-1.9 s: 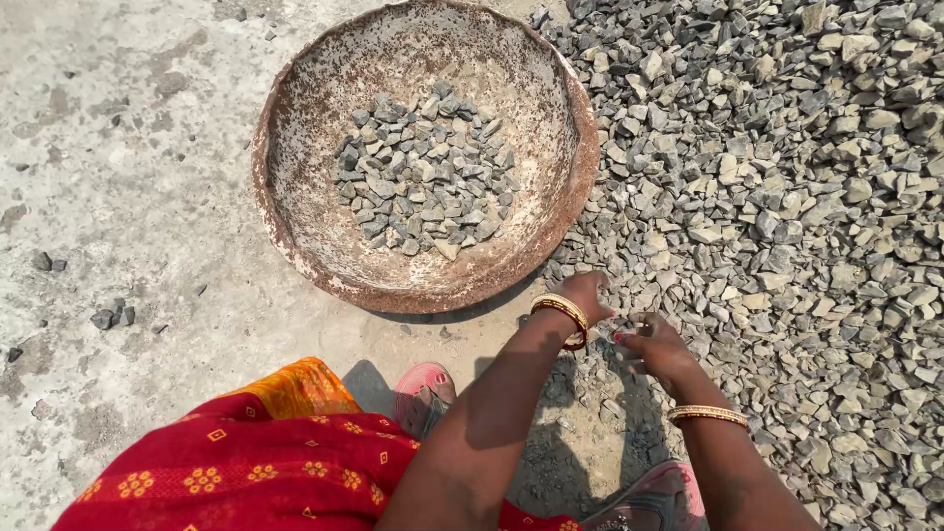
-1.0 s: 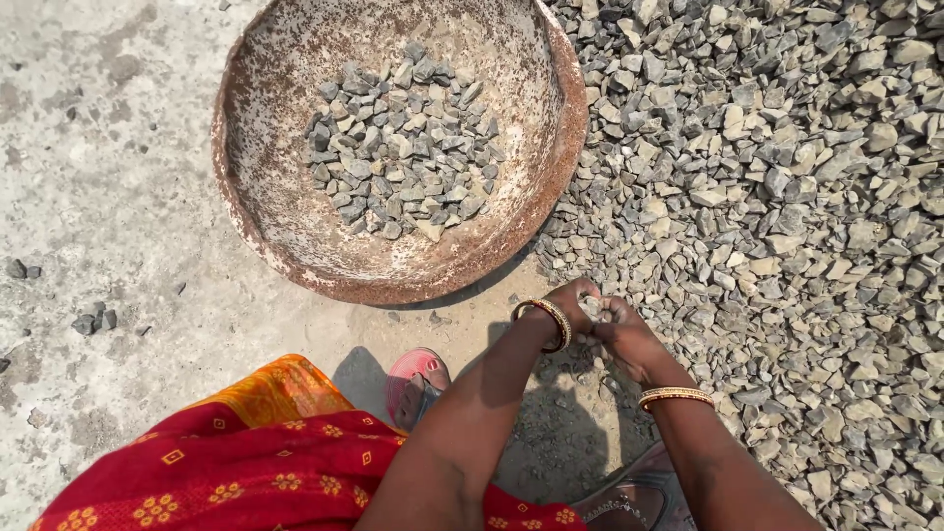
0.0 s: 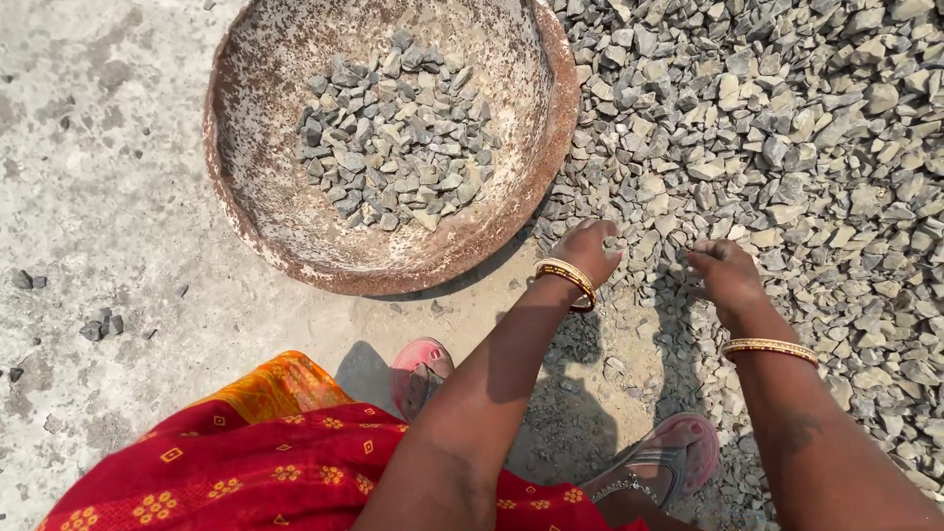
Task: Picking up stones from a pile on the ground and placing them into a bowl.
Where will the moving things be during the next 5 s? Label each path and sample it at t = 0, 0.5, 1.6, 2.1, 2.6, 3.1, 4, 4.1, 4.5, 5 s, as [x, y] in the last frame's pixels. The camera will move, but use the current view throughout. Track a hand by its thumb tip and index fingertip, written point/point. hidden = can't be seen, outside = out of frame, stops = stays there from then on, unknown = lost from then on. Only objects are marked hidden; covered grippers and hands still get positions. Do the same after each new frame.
left hand: [621, 258]/[613, 233] [605, 202]/[594, 166] [640, 189]/[631, 156] [680, 106]/[670, 67] [652, 225]/[666, 158] [653, 147]/[642, 106] [629, 178]/[602, 141] [631, 197]/[609, 154] [578, 234]/[566, 192] [577, 269]/[560, 217]
right hand: [689, 254]/[690, 248] [645, 225]/[662, 185] [715, 179]/[744, 136] [738, 132]/[774, 89] [646, 236]/[671, 203] [732, 160]/[758, 128] [633, 185]/[666, 141] [628, 196]/[658, 161] [674, 236]/[695, 187] [743, 166]/[796, 124]

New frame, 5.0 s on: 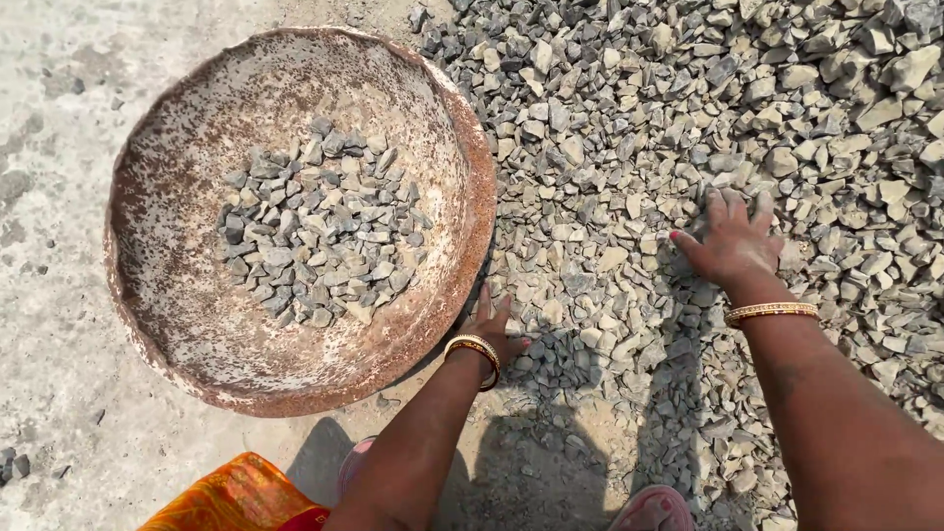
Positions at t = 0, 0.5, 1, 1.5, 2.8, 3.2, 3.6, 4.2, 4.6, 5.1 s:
handful of grey stones: hidden hidden hidden hidden hidden [505, 297] [526, 310] [459, 264] hidden hidden
left hand: [530, 348]/[508, 293] [524, 339]/[507, 298] [502, 328]/[487, 308] [500, 337]/[504, 315] [494, 320]/[499, 296] [525, 306]/[513, 297] [542, 322]/[534, 314] [456, 247]/[447, 239] [441, 260]/[424, 249] [557, 336]/[555, 307]
right hand: [672, 237]/[713, 194] [630, 319]/[636, 299] [618, 369]/[624, 365] [563, 368]/[586, 354] [602, 360]/[630, 334] [608, 354]/[627, 328] [597, 355]/[616, 327] [512, 266]/[515, 249] [550, 287]/[547, 277] [595, 311]/[611, 292]

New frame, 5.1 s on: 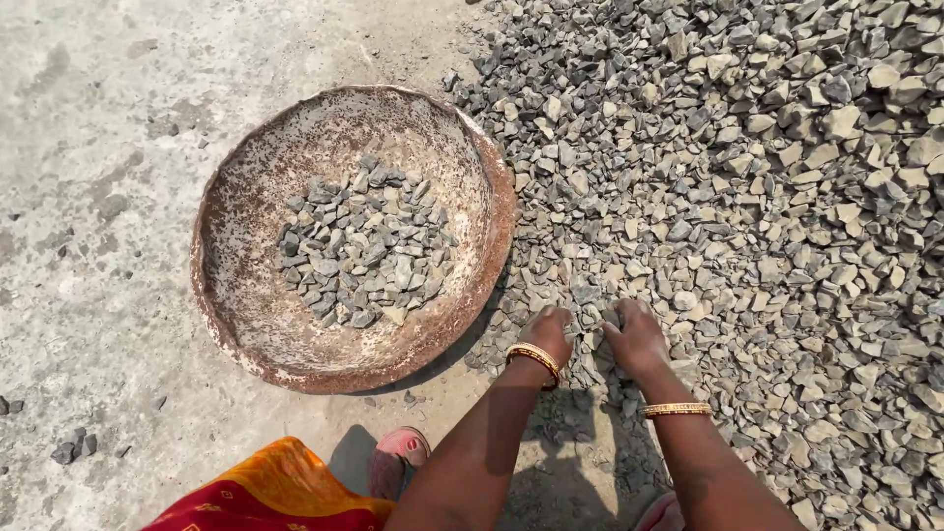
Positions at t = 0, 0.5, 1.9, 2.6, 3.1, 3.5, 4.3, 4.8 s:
handful of grey stones: hidden hidden hidden [550, 313] [427, 231] hidden hidden hidden
left hand: [570, 345]/[568, 319] [569, 311]/[588, 289] [536, 337]/[531, 321] [552, 311]/[548, 294] [511, 188]/[509, 183] [541, 220]/[527, 210] [565, 371]/[584, 344] [570, 368]/[573, 341]
right hand: [604, 325]/[619, 309] [599, 318]/[603, 301] [588, 363]/[622, 340] [661, 334]/[648, 321] [595, 247]/[583, 236] [625, 301]/[642, 279] [614, 400]/[634, 376] [642, 358]/[641, 346]

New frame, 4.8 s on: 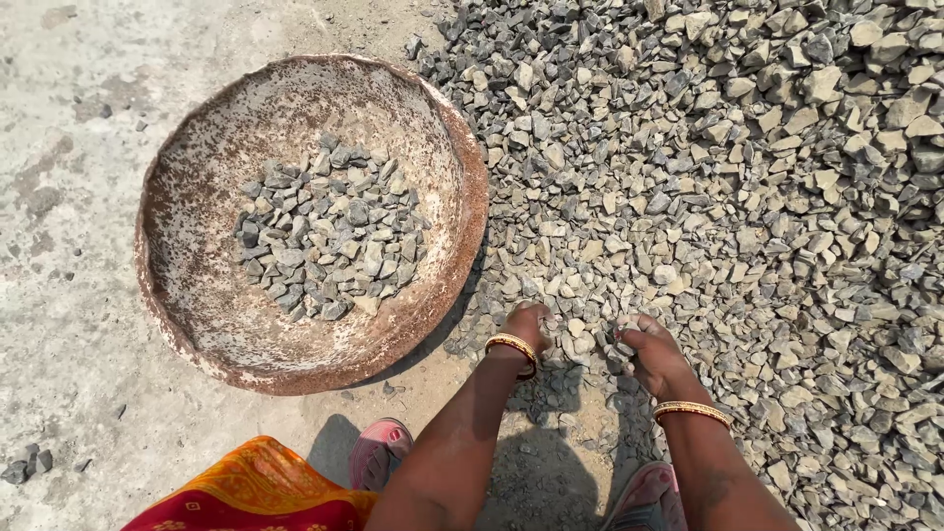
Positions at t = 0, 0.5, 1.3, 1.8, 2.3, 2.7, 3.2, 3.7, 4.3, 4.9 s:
handful of grey stones: [552, 326] [445, 175] hidden hidden hidden hidden hidden hidden hidden hidden
handful of grey stones: hidden hidden hidden hidden hidden hidden [574, 331] [433, 217] hidden hidden
left hand: [546, 348]/[549, 320] [461, 186]/[448, 163] [567, 315]/[570, 270] [547, 340]/[564, 303] [537, 333]/[552, 318] [537, 336]/[551, 321] [556, 343]/[556, 312] [437, 189]/[416, 156] [525, 334]/[528, 279] [528, 322]/[533, 313]
right hand: [618, 334]/[617, 322] [537, 207]/[531, 179] [642, 305]/[672, 273] [573, 347]/[612, 315] [566, 368]/[600, 318] [566, 367]/[586, 322] [587, 332]/[596, 315] [467, 215]/[473, 167] [545, 353]/[564, 277] [544, 344]/[546, 307]

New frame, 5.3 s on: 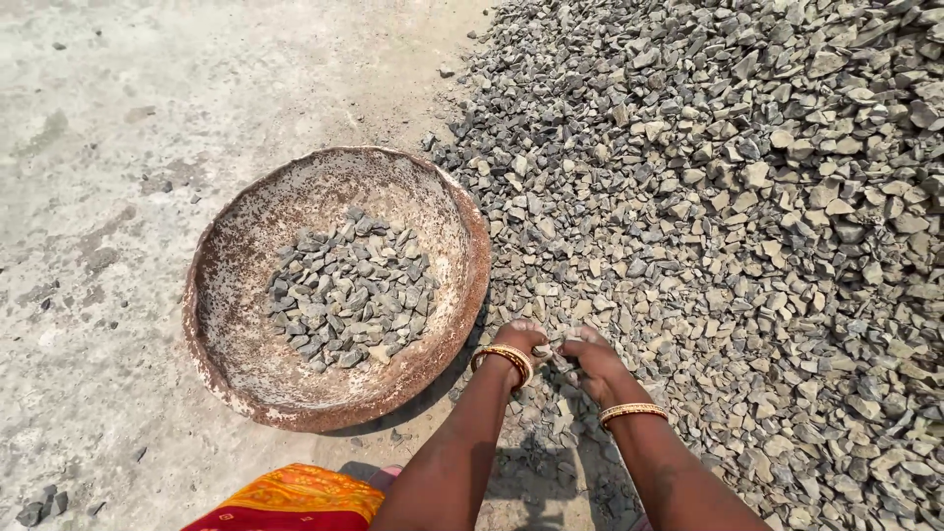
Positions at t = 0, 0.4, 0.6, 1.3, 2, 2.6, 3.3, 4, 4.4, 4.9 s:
handful of grey stones: [552, 347] [449, 242] hidden hidden hidden hidden hidden hidden hidden hidden
handful of grey stones: hidden hidden hidden hidden hidden [542, 302] [488, 247] hidden hidden hidden
left hand: [545, 337]/[536, 328] [436, 200]/[428, 199] [463, 235]/[452, 228] [527, 296]/[511, 272] [523, 236]/[493, 222] [538, 310]/[534, 299] [482, 230]/[477, 220] [496, 388]/[482, 332] [511, 415]/[514, 356] [509, 401]/[518, 366]
right hand: [561, 345]/[562, 334] [471, 219]/[468, 205] [510, 248]/[510, 236] [554, 299]/[569, 272] [527, 256]/[539, 215] [546, 328]/[545, 308] [493, 244]/[488, 230] [538, 425]/[559, 353] [522, 428]/[531, 347] [533, 408]/[541, 369]

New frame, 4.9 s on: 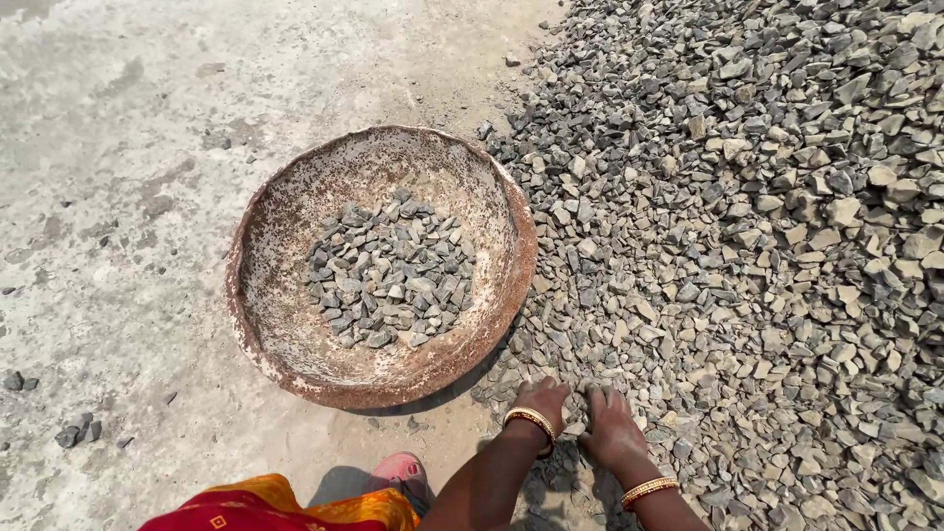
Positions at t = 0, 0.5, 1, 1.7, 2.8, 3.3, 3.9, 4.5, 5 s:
handful of grey stones: hidden [567, 404] [588, 365] hidden hidden hidden hidden hidden hidden
handful of grey stones: hidden hidden hidden hidden hidden [573, 405] [424, 220] hidden hidden
left hand: [554, 424]/[567, 389] [563, 419]/[557, 388] [578, 361]/[568, 352] [551, 300]/[529, 280] [558, 431]/[567, 392] [548, 410]/[561, 394] [453, 223]/[429, 206] [545, 442]/[566, 388] [558, 447]/[582, 391]
right hand: [581, 437]/[594, 397] [555, 442]/[581, 397] [605, 384]/[604, 376] [562, 343]/[576, 324] [564, 445]/[578, 400] [582, 433]/[595, 409] [542, 279]/[557, 229] [582, 460]/[609, 389] [574, 465]/[602, 394]

